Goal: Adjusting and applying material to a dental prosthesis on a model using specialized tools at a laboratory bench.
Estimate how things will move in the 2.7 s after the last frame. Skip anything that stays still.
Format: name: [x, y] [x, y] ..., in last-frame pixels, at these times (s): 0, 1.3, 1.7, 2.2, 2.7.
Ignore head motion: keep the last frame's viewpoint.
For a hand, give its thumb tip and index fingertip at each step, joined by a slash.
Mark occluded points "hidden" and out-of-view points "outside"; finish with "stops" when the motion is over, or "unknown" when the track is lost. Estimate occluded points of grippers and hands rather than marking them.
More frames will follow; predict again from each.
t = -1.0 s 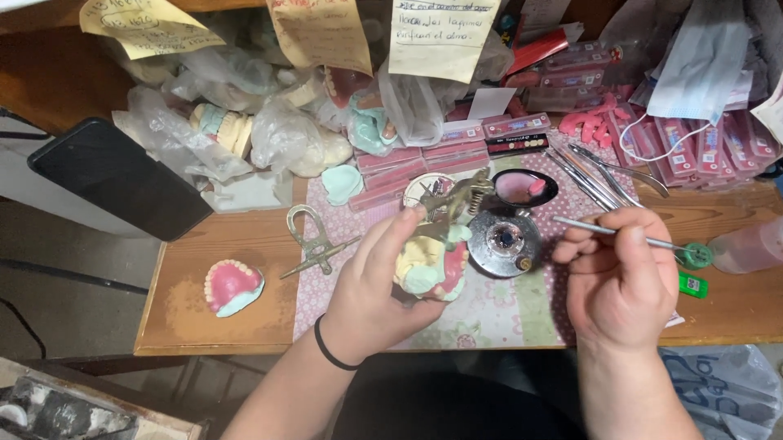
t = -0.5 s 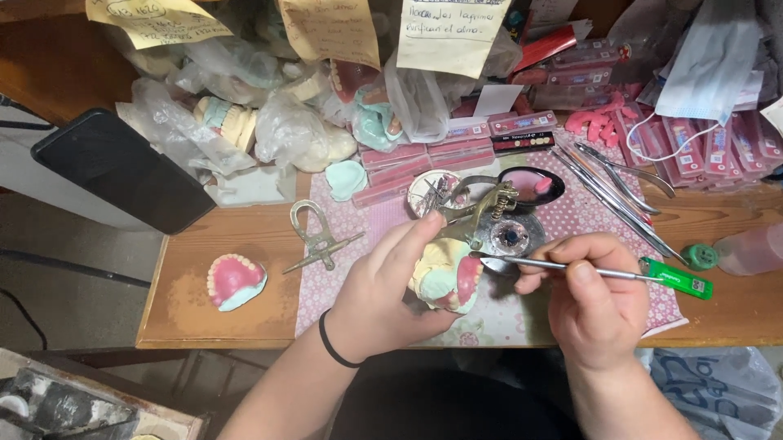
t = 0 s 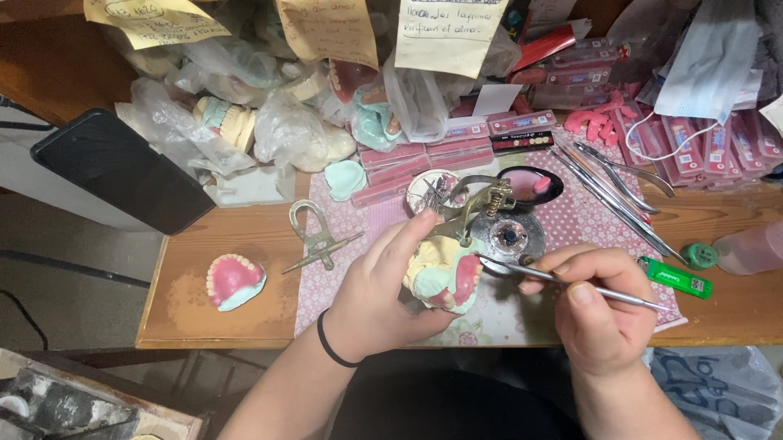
dental model on metal articulator: [448, 251] [442, 247] [434, 236] [434, 233] [441, 247]
metal wax carving tool: [575, 285] [582, 275] [657, 226] [611, 208] [570, 237]
left hand: [448, 301]/[428, 220] [447, 307]/[412, 210] [444, 301]/[398, 201] [442, 296]/[394, 193] [437, 294]/[424, 212]
right hand: [573, 287]/[563, 275] [584, 278]/[569, 267] [650, 219]/[629, 214] [620, 197]/[602, 199] [588, 227]/[563, 229]

